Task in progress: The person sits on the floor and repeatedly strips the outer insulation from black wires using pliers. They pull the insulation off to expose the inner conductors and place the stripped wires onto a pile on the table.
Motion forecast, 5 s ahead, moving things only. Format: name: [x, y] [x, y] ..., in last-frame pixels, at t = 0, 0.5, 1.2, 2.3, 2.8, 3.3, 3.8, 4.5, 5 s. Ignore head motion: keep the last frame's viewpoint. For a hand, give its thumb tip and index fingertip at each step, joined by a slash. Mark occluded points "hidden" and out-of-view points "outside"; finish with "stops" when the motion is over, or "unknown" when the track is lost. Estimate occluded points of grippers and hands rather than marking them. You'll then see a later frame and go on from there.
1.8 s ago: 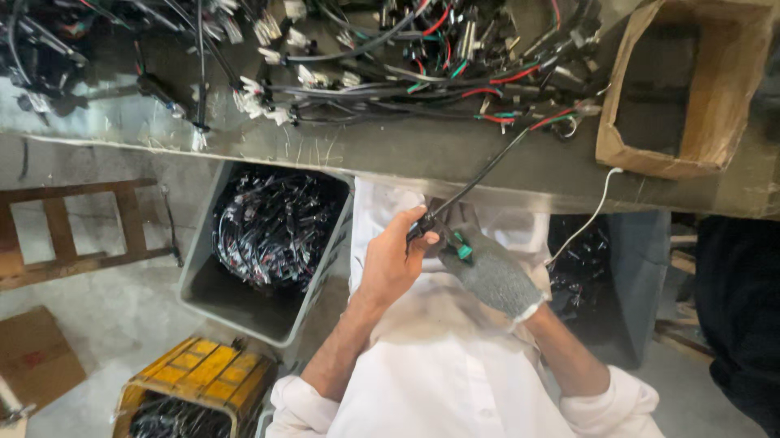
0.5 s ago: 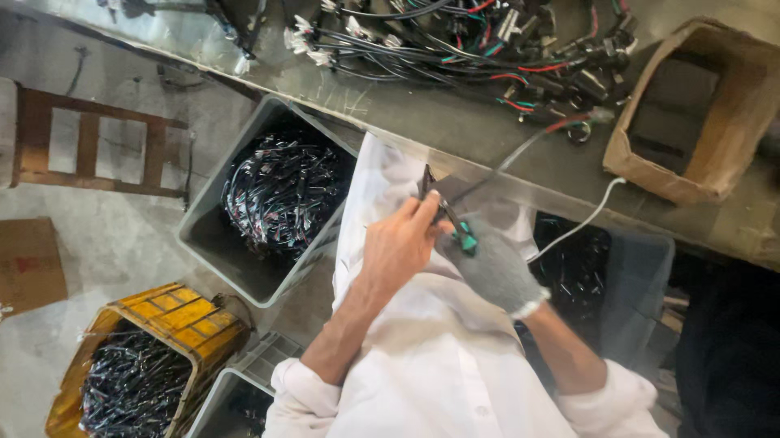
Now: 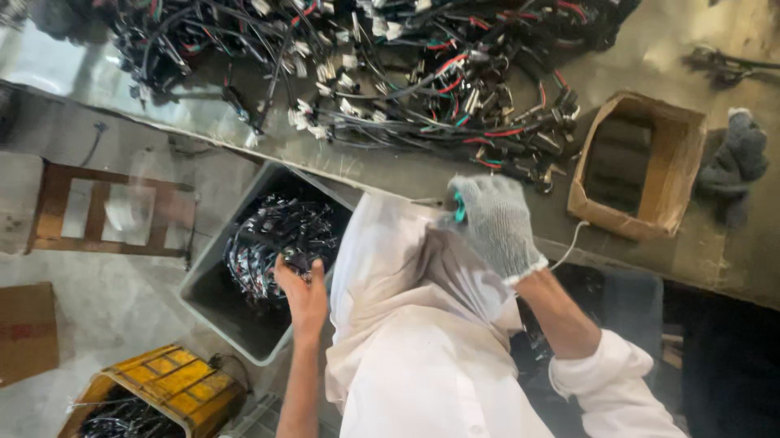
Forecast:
teal-handled needle-nose pliers: [458, 206] [461, 188] [466, 187] [466, 187] [466, 187] [466, 187] [462, 269] [450, 259] [444, 271]
black cable with switch end: hidden hidden [433, 223] [526, 215] [527, 223] [505, 211] [487, 212] [489, 225] [485, 211]
left hand: [323, 261]/[284, 252] [397, 97]/[391, 85] [412, 209]/[402, 196] [428, 260]/[433, 243] [432, 265]/[440, 251] [429, 255]/[437, 241] [421, 257]/[417, 232] [424, 258]/[420, 239] [418, 252]/[417, 229]
right hand: [440, 226]/[454, 194] [441, 200]/[460, 175] [458, 240]/[455, 223] [438, 254]/[449, 233] [442, 266]/[458, 244] [442, 251]/[449, 244] [445, 273]/[456, 268] [432, 265]/[442, 252] [430, 277]/[449, 259]

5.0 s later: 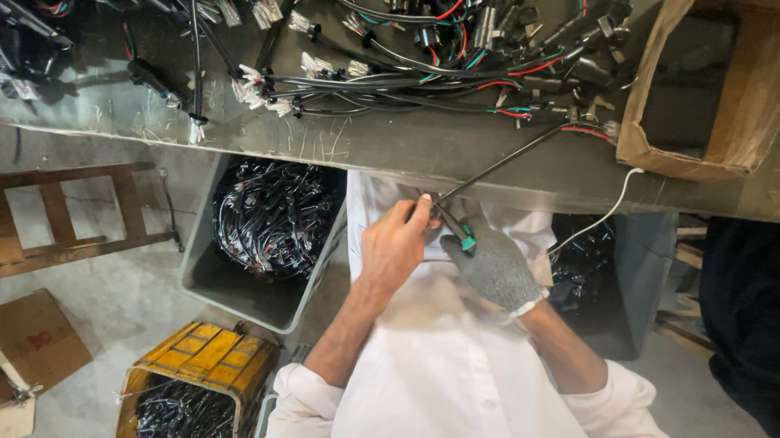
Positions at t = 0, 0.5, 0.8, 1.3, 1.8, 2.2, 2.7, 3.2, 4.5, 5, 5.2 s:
teal-handled needle-nose pliers: [462, 235] [454, 222] [473, 229] [462, 218] [474, 143] [487, 141] stops
black cable with switch end: [502, 161] [499, 160] [516, 180] [347, 140] hidden hidden hidden hidden hidden hidden hidden
black cable with switch end: hidden hidden hidden hidden hidden [537, 195] [463, 217] [426, 203] [542, 197] [536, 201] [518, 188]
left hand: [431, 222]/[427, 198] [428, 220]/[422, 194] [439, 226]/[441, 208] [361, 226]/[338, 213] [407, 116]/[403, 88] [501, 199]/[513, 181] [385, 183]/[365, 183] [399, 214]/[387, 170] [456, 242]/[458, 218] [455, 241]/[453, 215] [452, 241]/[454, 222]
right hand: [448, 245]/[464, 218] [437, 233]/[440, 206] [451, 237]/[456, 217] [439, 232]/[451, 204] [456, 171]/[479, 137] [545, 203]/[564, 176] [478, 225]/[471, 213] [478, 216]/[472, 209] [465, 240]/[475, 220] [459, 242]/[471, 215] [459, 244]/[468, 217]

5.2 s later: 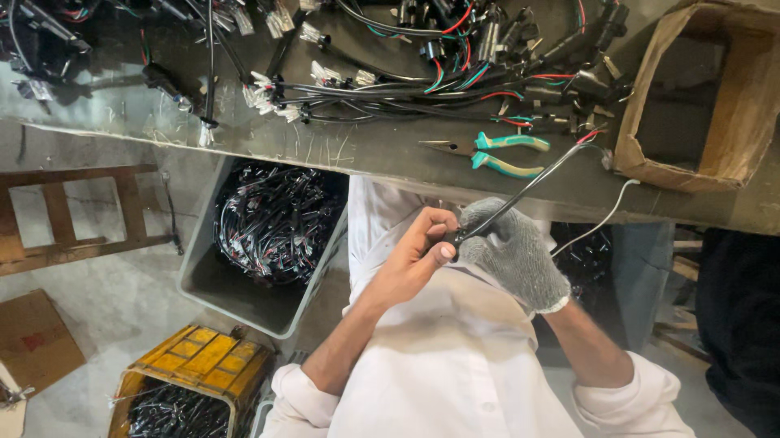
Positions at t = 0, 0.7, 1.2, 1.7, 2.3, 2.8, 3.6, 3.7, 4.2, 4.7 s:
teal-handled needle-nose pliers: [486, 152] [482, 150] [514, 232] [480, 249] [483, 248] [469, 252] [458, 235] [468, 238] [464, 236] [488, 159]
black cable with switch end: [518, 196] [501, 171] [523, 196] [524, 193] [529, 207] [505, 180] [505, 184] [511, 194] [507, 164] [276, 201]
left hand: [453, 247]/[455, 228] [436, 211]/[449, 188] [461, 253]/[451, 217] [456, 255]/[449, 227] [449, 257]/[448, 235] [435, 242]/[430, 217] [436, 233]/[430, 212] [436, 238]/[441, 223] [447, 227]/[431, 204] [319, 209]/[271, 196]
right hand: [460, 250]/[468, 223] [483, 209]/[500, 168] [489, 225]/[482, 214] [460, 251]/[474, 238] [464, 249]/[473, 232] [455, 266]/[465, 249] [443, 242]/[453, 223] [451, 244]/[455, 226] [440, 242]/[442, 225] [461, 180]/[484, 140]

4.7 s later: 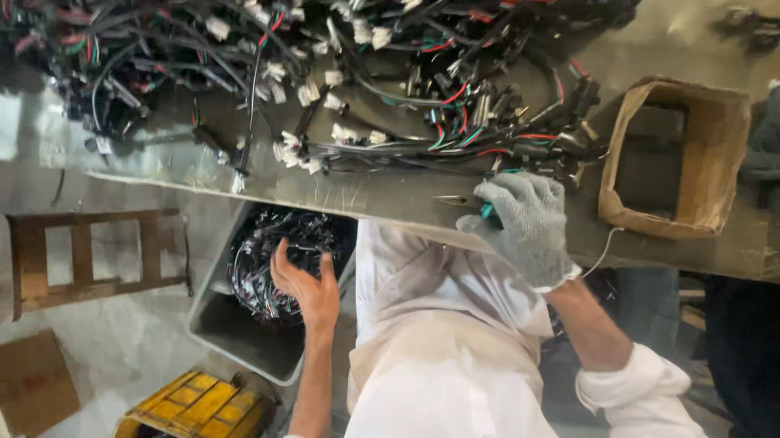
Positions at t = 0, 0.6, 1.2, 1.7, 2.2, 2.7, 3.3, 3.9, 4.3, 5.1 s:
black cable with switch end: hidden [444, 195] [455, 275] [412, 251] [557, 211] [579, 218] [561, 220] [431, 266] [573, 247] [583, 328]
left hand: [332, 251]/[289, 238] [433, 197]/[433, 193] [402, 249]/[385, 246] [362, 238]/[349, 203] [461, 282]/[443, 263] [474, 284]/[462, 260] [475, 291]/[473, 267] [346, 255]/[376, 227] [456, 288]/[443, 259] [464, 297]/[463, 266]
right hand: [463, 226]/[482, 190] [492, 238]/[517, 204] [475, 288]/[470, 279] [473, 273]/[468, 262] [498, 260]/[487, 258] [565, 240]/[543, 233] [564, 237]/[527, 255] [465, 290]/[454, 293] [499, 272]/[500, 260] [466, 302]/[480, 270]

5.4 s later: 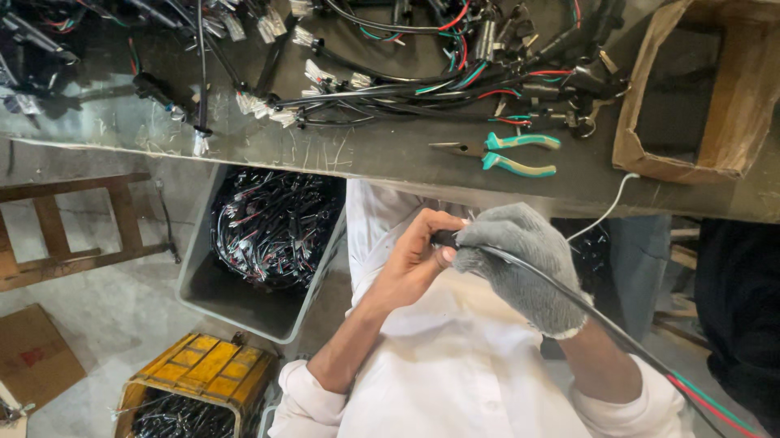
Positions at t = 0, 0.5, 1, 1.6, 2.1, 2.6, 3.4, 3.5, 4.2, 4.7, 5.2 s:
teal-handled needle-nose pliers: [496, 152] [496, 152] [492, 153] [473, 234] [476, 233] [469, 239] [477, 238] [475, 240] [484, 160] [484, 160] [480, 182]
black cable with switch end: [579, 302] [570, 199] [491, 157] [511, 161] [511, 168] [510, 164] [512, 181] [511, 157] hidden hidden hidden
small bunch of black cables: [445, 92] [445, 92] [445, 92] [445, 92] [445, 92] [445, 92] [445, 92] [445, 92] [445, 92] [477, 79] [451, 108]
left hand: [458, 251]/[463, 224] [456, 243]/[465, 222] [426, 211]/[441, 202] [453, 241]/[444, 220] [449, 238]/[443, 217] [446, 229]/[438, 202] [452, 242]/[447, 214] [452, 238]/[443, 206] [323, 197]/[282, 183] outside [407, 126]/[415, 99]
right hand: [457, 266]/[470, 237] [469, 236]/[475, 223] [461, 199]/[511, 148] [468, 241]/[468, 218] [464, 245]/[465, 226] [455, 254]/[468, 237] [458, 251]/[465, 229] [458, 251]/[468, 234] [457, 177]/[480, 134] [453, 174]/[480, 135] [455, 195]/[475, 155]

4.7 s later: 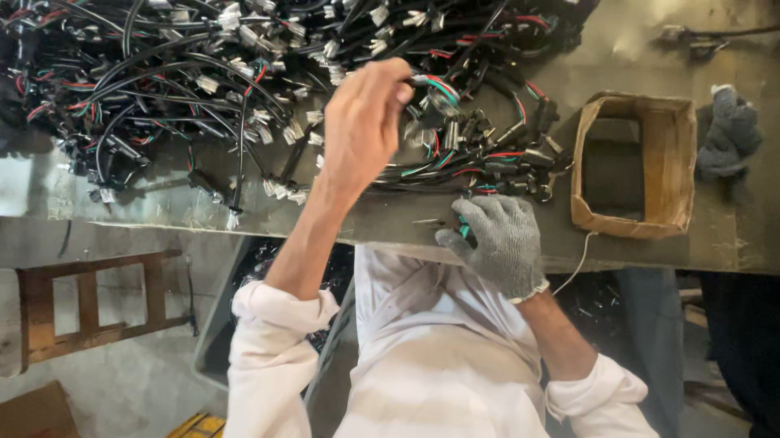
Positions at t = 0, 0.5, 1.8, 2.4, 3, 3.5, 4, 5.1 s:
teal-handled needle-nose pliers: [463, 225] [462, 243] [460, 244] [458, 240] [458, 239] [459, 237] [458, 238] [463, 223]
small bunch of black cables: [445, 164] [435, 185] [443, 142] [443, 166] stops
large bunch of black cables: [427, 30] [427, 30] [427, 30] [427, 30] outside outside hidden [439, 118]
left hand: [411, 108]/[407, 92] [401, 201]/[406, 179] [422, 150]/[416, 119] [422, 208]/[419, 173] [455, 29]/outside outside unknown
right hand: [439, 238]/[458, 205] [443, 256]/[456, 222] [438, 254]/[452, 221] [439, 248]/[453, 218] [436, 249]/[453, 216] [435, 246]/[452, 215] [437, 246]/[451, 215] [473, 236]/[485, 215]

